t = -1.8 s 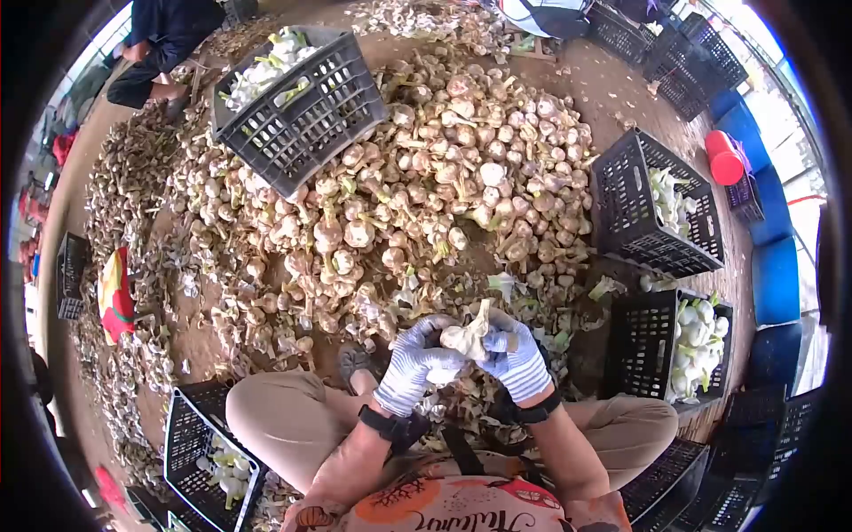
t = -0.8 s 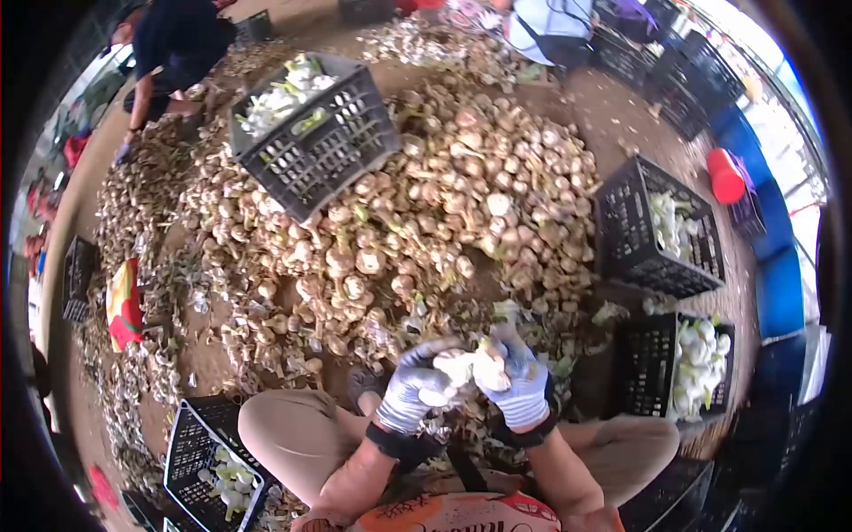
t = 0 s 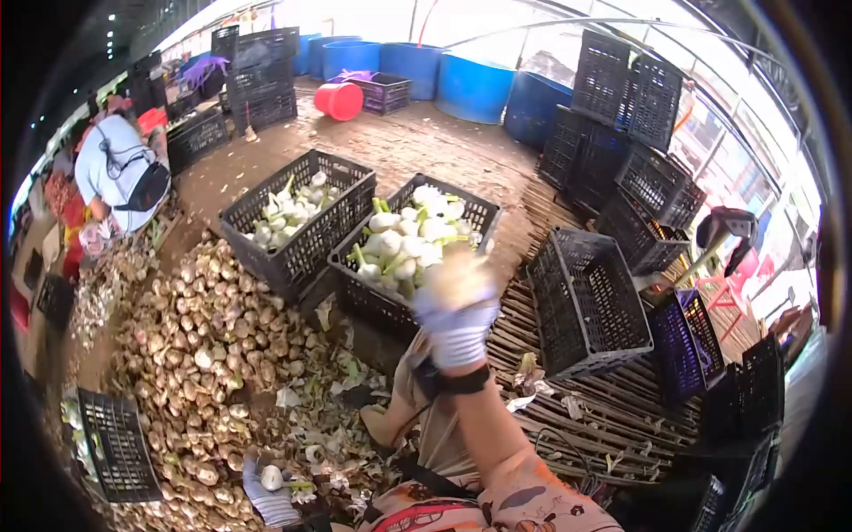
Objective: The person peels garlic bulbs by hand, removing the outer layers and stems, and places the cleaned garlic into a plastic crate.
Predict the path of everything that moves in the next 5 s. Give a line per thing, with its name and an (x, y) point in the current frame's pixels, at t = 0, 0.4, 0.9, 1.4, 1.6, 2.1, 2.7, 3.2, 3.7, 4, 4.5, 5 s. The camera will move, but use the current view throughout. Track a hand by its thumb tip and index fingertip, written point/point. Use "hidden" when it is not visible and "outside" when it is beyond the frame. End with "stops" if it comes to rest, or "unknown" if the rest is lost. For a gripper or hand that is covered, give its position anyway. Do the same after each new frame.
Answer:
peeled white garlic bulb: (272, 477) (238, 486) (232, 481) (238, 479) (241, 479) (248, 477) (244, 479) (241, 481) (245, 479) (247, 478) (251, 484) (249, 497)
garlic bulb with thin green stem: hidden hidden hidden (235, 445) (240, 450) (233, 450) (243, 455) (228, 456) (238, 453) (232, 452) (237, 458) (242, 468)
left hand: (243, 457)/(248, 448) (223, 470)/(218, 461) (223, 463)/(227, 461) (247, 451)/(226, 439) (253, 457)/(227, 443) (241, 458)/(228, 445) (259, 456)/(228, 444) (226, 460)/(225, 448) (246, 456)/(228, 444) (238, 458)/(225, 448) (230, 463)/(233, 456) (224, 475)/(237, 454)
right hand: (475, 291)/(450, 264) (296, 291)/(283, 293) (286, 371)/(289, 366) (233, 424)/(232, 428) (229, 433)/(233, 433) (234, 429)/(231, 430) (230, 440)/(232, 434) (238, 448)/(222, 435) (248, 440)/(245, 438) (241, 443)/(241, 436) (248, 442)/(235, 441) (241, 447)/(239, 447)

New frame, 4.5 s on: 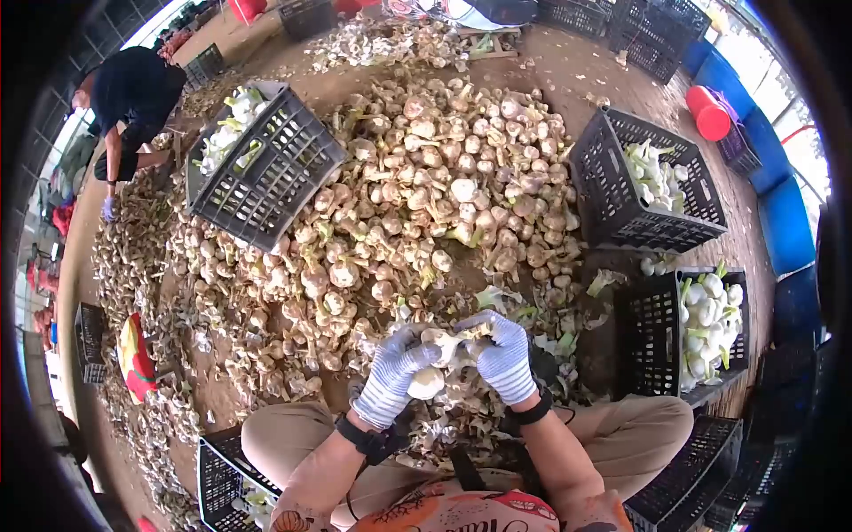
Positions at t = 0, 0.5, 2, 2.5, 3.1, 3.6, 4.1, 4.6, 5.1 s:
peeled white garlic bulb: (426, 383) (414, 398) hidden (364, 381) (390, 379) (395, 376) (400, 382) (404, 384) (407, 382)
garlic bulb with thin green stem: (441, 344) (444, 366) hidden (365, 333) (402, 333) (402, 330) (414, 336) (422, 340) (435, 345)
left hand: (435, 348)/(433, 332) (420, 361)/(448, 343) (371, 434)/(373, 407) (361, 346)/(359, 322) (393, 349)/(394, 320) (399, 349)/(390, 318) (404, 357)/(401, 326) (412, 361)/(410, 325) (416, 361)/(423, 323)
right hand: (471, 342)/(461, 329) (468, 348)/(464, 344) (351, 369)/(344, 356) (426, 342)/(418, 320) (458, 335)/(458, 321) (447, 343)/(447, 339) (464, 334)/(460, 322) (464, 340)/(465, 302) (452, 345)/(451, 331)

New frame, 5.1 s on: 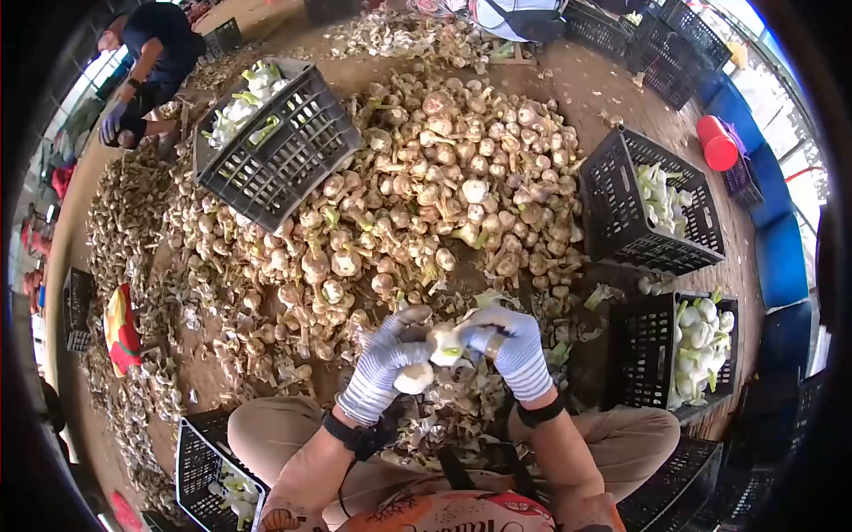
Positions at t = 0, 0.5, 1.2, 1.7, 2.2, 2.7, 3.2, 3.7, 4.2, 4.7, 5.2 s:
peeled white garlic bulb: (414, 378) (424, 389) hidden hidden hidden (421, 384) (433, 392) (437, 396) (433, 399) (432, 402) (438, 412)
garlic bulb with thin green stem: (445, 343) (443, 351) (438, 357) (439, 357) (446, 359) (486, 333) (468, 346) (462, 341) (454, 343) (458, 347) (468, 360)
left hand: (426, 357)/(433, 320) (448, 369)/(437, 320) (455, 377)/(437, 321) (453, 370)/(434, 312) (460, 381)/(443, 310) (439, 348)/(442, 346) (453, 358)/(456, 359) (470, 372)/(462, 325) (458, 368)/(458, 347) (463, 372)/(463, 354) (470, 378)/(470, 365)
right hand: (462, 344)/(462, 330) (485, 318)/(482, 306) (459, 351)/(455, 339) (459, 362)/(461, 348) (475, 326)/(461, 310) (507, 311)/(491, 314) (482, 332)/(476, 329) (480, 337)/(458, 344) (475, 361)/(474, 339) (474, 338)/(479, 325) (469, 302)/(470, 294)

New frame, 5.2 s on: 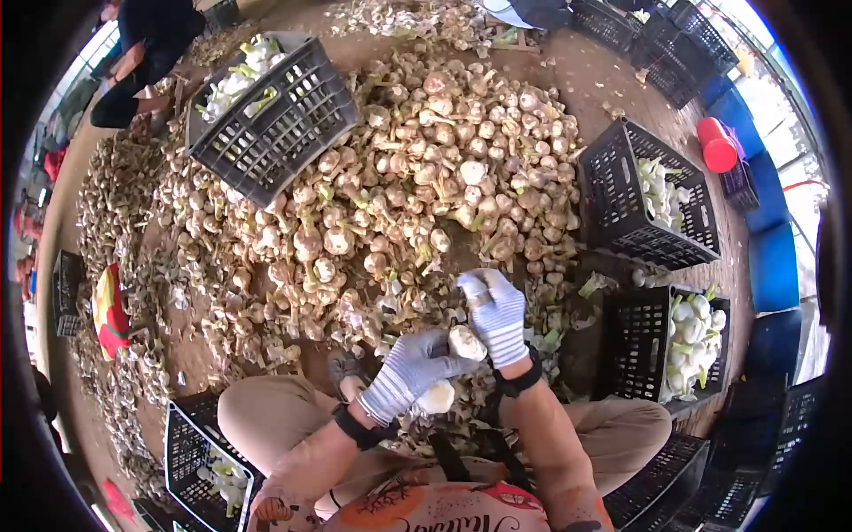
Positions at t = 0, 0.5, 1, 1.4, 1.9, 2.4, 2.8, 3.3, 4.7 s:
peeled white garlic bulb: (434, 396) (432, 382) (433, 386) (426, 385) (429, 379) (432, 385) (432, 382) (435, 390) hidden
garlic bulb with thin green stem: (466, 343) (445, 325) (442, 329) (451, 325) (443, 317) (445, 328) (449, 321) (455, 331) hidden
left hand: (468, 362)/(467, 349) (452, 348)/(452, 336) (448, 350)/(441, 345) (454, 350)/(453, 332) (451, 337)/(452, 316) (457, 349)/(444, 319) (446, 336)/(457, 329) (450, 340)/(458, 329) (469, 369)/(485, 340)
right hand: (468, 283)/(468, 276) (471, 343)/(465, 330) (468, 352)/(465, 342) (482, 327)/(479, 315) (471, 342)/(473, 319) (479, 342)/(475, 331) (483, 340)/(483, 324) (490, 333)/(488, 319) (488, 306)/(481, 305)

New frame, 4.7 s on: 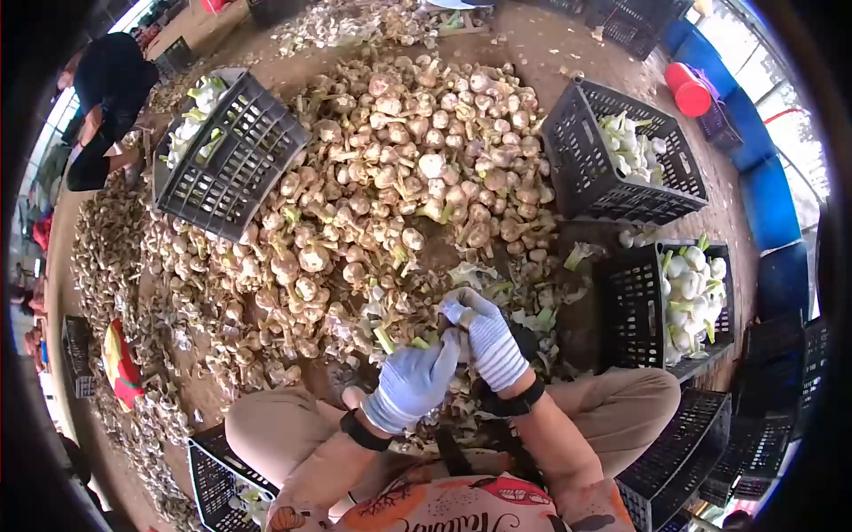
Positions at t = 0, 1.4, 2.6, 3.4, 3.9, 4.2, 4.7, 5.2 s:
peeled white garlic bulb: hidden hidden (427, 380) (428, 372) (431, 368) (424, 362) (434, 372) (481, 301)
garlic bulb with thin green stem: hidden (478, 320) (436, 332) (436, 325) (441, 320) (426, 315) (449, 331) (501, 279)
left hand: (444, 366)/(452, 335) (433, 342)/(408, 289) (434, 330)/(440, 315) (429, 319)/(434, 303) (433, 316)/(434, 299) (406, 301)/(420, 294) (438, 318)/(447, 304) (502, 332)/(470, 268)
right hand: (450, 300)/(444, 300) (483, 343)/(491, 293) (452, 341)/(450, 315) (456, 322)/(450, 308) (459, 330)/(454, 330) (489, 318)/(483, 308) (490, 304)/(485, 298) (527, 276)/(500, 264)

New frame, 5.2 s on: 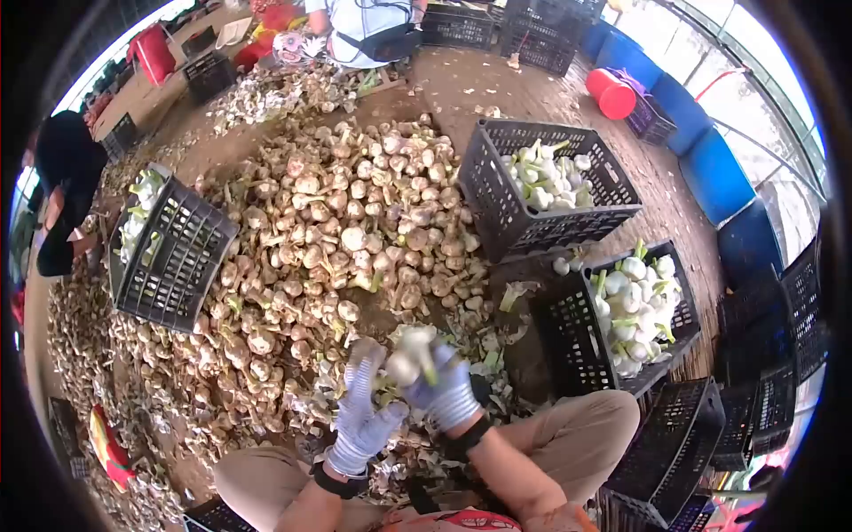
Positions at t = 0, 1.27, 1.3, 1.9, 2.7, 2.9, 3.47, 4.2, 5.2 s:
large garlic bulb with thick stem: hidden (326, 367) (330, 371) (360, 397) (364, 398) (346, 402) (341, 395) (325, 391) (376, 402)
left hand: (409, 401)/(376, 345) (349, 380)/(318, 352) (353, 385)/(316, 352) (351, 417)/(363, 391) (354, 416)/(361, 392) (363, 417)/(337, 373) (365, 417)/(331, 371) (331, 403)/(318, 371) (332, 392)/(319, 375)
right hand: (442, 338)/(416, 330) (357, 368)/(359, 345) (361, 360)/(363, 343) (366, 384)/(360, 377) (369, 393)/(365, 391) (370, 392)/(364, 386) (365, 398)/(359, 387) (354, 401)/(348, 378) (391, 373)/(378, 372)

